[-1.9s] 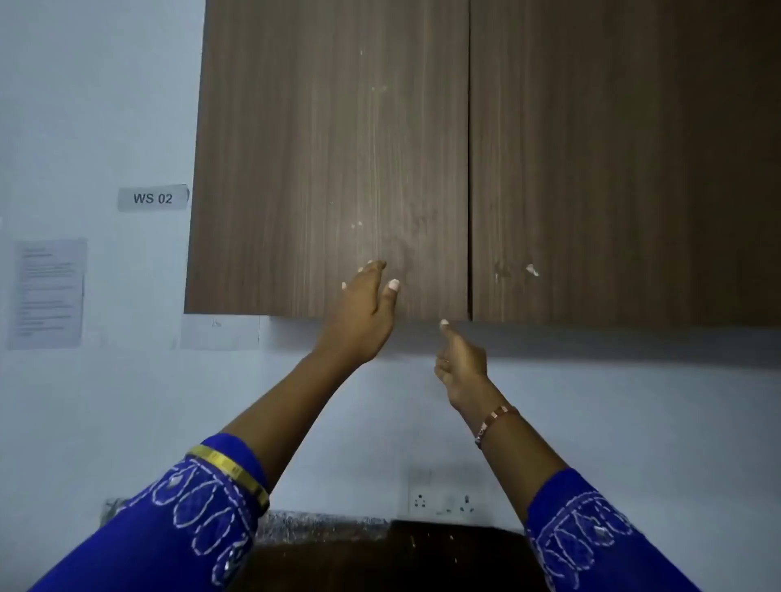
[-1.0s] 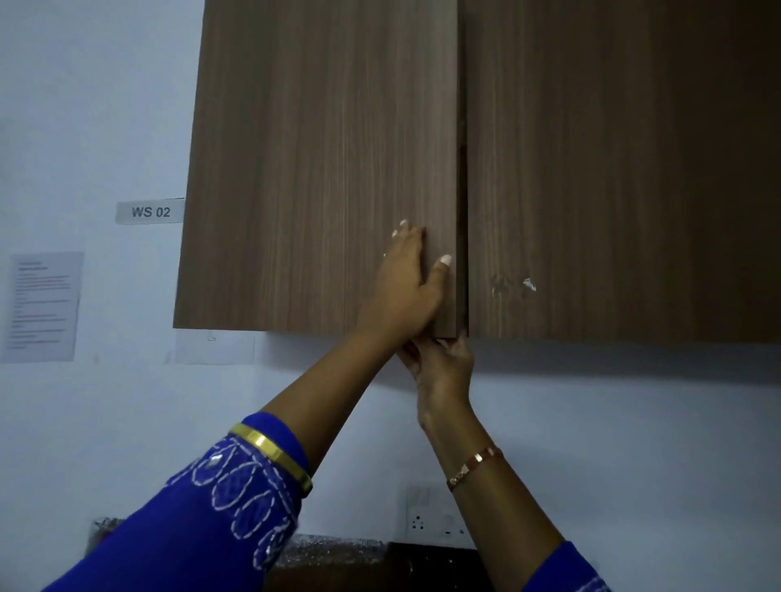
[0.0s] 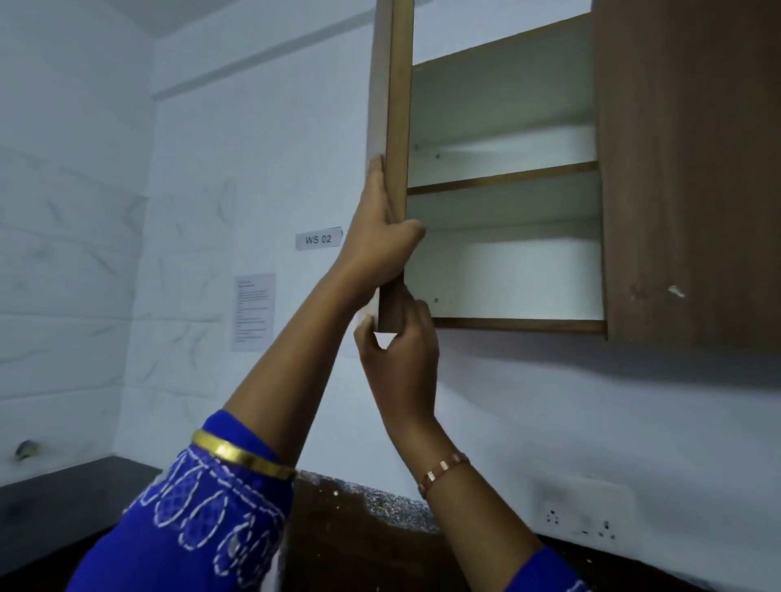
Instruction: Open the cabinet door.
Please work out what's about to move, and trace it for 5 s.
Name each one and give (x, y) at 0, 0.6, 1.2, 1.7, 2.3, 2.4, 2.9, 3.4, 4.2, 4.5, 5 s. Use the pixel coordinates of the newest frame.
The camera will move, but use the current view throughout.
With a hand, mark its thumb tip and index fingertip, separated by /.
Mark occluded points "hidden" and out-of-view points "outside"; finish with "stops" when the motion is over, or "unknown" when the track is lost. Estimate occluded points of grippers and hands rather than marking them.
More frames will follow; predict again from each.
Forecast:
left wooden cabinet door: (388, 159) (204, 173) (193, 182) (411, 267) (411, 267) (411, 267) hidden hidden hidden hidden hidden
right wooden cabinet door: (692, 168) (692, 168) (692, 168) (692, 168) (692, 168) (692, 168) (730, 200) (744, 192) outside outside hidden
left hand: (414, 225)/(383, 150) (152, 234)/(156, 201) (123, 244)/(111, 194) (339, 272)/(340, 226) (595, 340)/(591, 309) (604, 333)/(599, 302) (610, 286)/(602, 265) (651, 255)/(647, 253) outside outside unknown
right hand: (367, 317)/(387, 284) (169, 333)/(204, 286) (211, 344)/(219, 300) (401, 346)/(413, 298) (659, 381)/(673, 334) (669, 372)/(681, 325) (632, 338)/(645, 276) (669, 338)/(673, 275) outside outside unknown

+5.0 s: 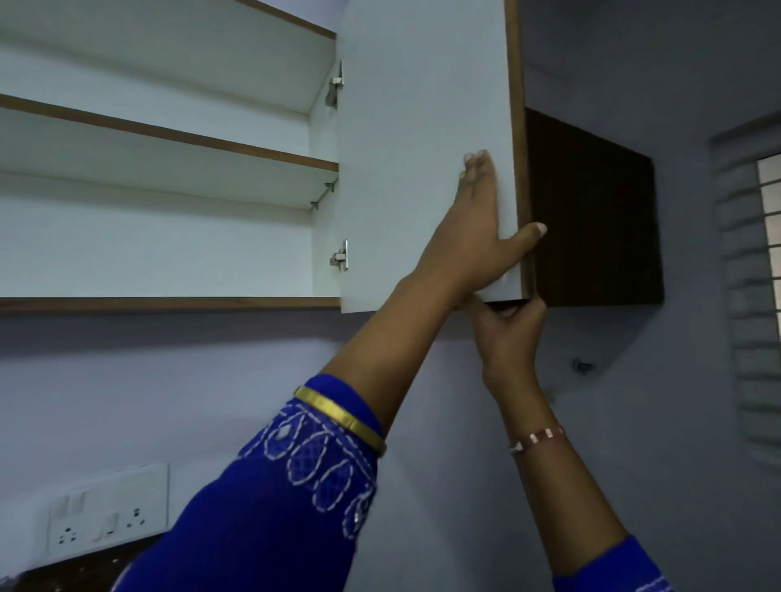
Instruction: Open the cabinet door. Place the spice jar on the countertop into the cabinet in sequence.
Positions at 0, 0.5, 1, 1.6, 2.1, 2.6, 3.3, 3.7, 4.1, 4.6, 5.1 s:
right wooden cabinet door: (430, 146) (456, 180) (447, 234) (447, 234) hidden hidden hidden hidden hidden hidden hidden
left hand: (537, 221)/(477, 150) (560, 236)/(507, 183) (448, 304)/(438, 262) (2, 525)/(24, 467) outside outside unknown
right hand: (456, 287)/(486, 261) (495, 294)/(509, 275) (411, 364)/(402, 358) (53, 547)/(88, 503) outside outside unknown

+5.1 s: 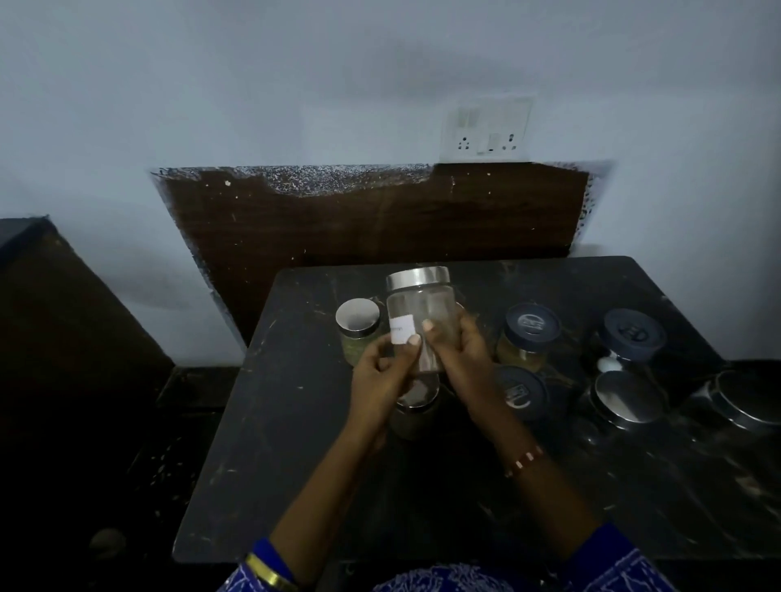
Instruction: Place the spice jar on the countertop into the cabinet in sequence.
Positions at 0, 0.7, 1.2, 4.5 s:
steel-lidded cinnamon jar: (423, 320) (501, 332) (464, 176) outside
left hand: (412, 337)/(412, 332) (463, 350)/(458, 331) (417, 204)/(419, 189) outside
right hand: (427, 319)/(430, 303) (523, 326)/(497, 318) (467, 202)/(461, 179) outside

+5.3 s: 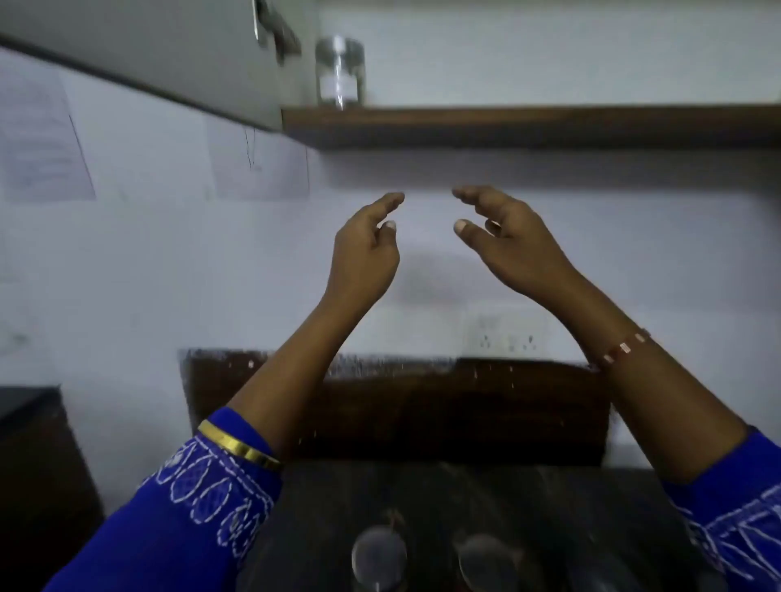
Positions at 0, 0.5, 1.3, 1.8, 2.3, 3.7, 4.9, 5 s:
steel-lidded oregano jar: hidden outside outside outside outside (404, 18) (399, 70) (400, 69)
left hand: (386, 219)/(398, 190) (410, 509)/(416, 475) outside (410, 585)/(462, 582) (453, 576)/(481, 580) (390, 43)/(373, 19) (383, 84)/(383, 92) (380, 72)/(383, 73)
right hand: (454, 218)/(452, 183) (463, 577)/(460, 526) outside (508, 591)/(493, 547) (502, 560)/(506, 524) (413, 13)/(433, 7) (429, 82)/(424, 86) (432, 74)/(426, 70)

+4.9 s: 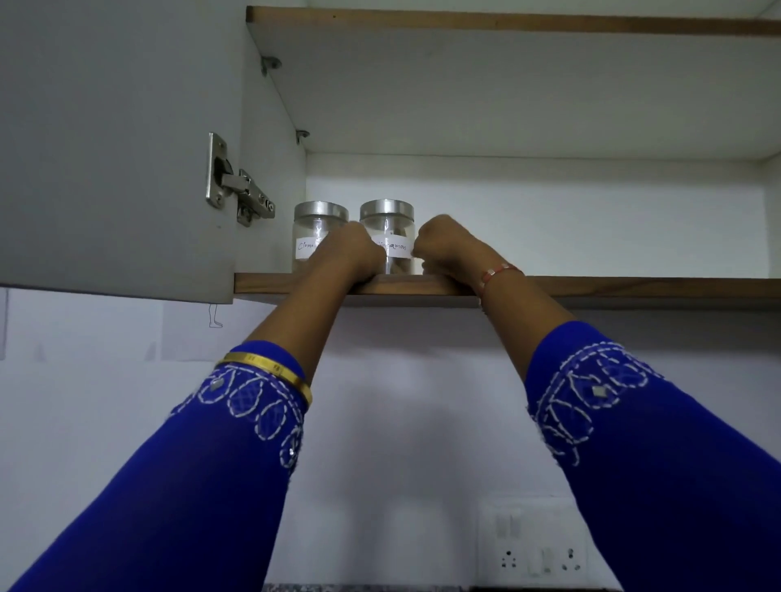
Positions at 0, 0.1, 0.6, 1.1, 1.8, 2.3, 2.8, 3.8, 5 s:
grey-lidded coriander powder jar: hidden hidden hidden hidden hidden hidden outside (525, 195) (493, 229)
left hand: (368, 251)/(368, 258) (365, 240)/(368, 240) (436, 495)/(435, 435) outside unknown
right hand: (422, 249)/(417, 254) (425, 243)/(417, 238) (490, 462)/(486, 392) unknown

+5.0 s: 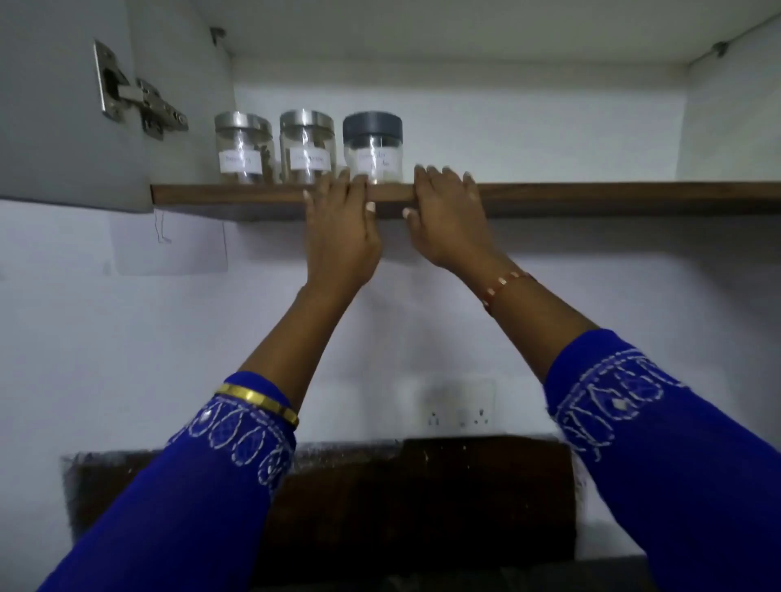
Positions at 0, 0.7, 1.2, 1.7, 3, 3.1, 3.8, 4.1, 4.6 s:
steel-lidded black pepper jar: outside outside outside outside (463, 337) (460, 330) (465, 96) (469, 110) (465, 134)
left hand: (364, 200)/(365, 180) outside outside outside (395, 316)/(453, 317) (393, 304)/(456, 309) (428, 108)/(415, 113) (448, 147)/(434, 116) (436, 170)/(432, 147)
right hand: (406, 204)/(419, 173) outside outside outside (463, 426)/(479, 341) (474, 426)/(498, 318) (462, 122)/(496, 91) (462, 132)/(496, 108) (461, 163)/(489, 137)

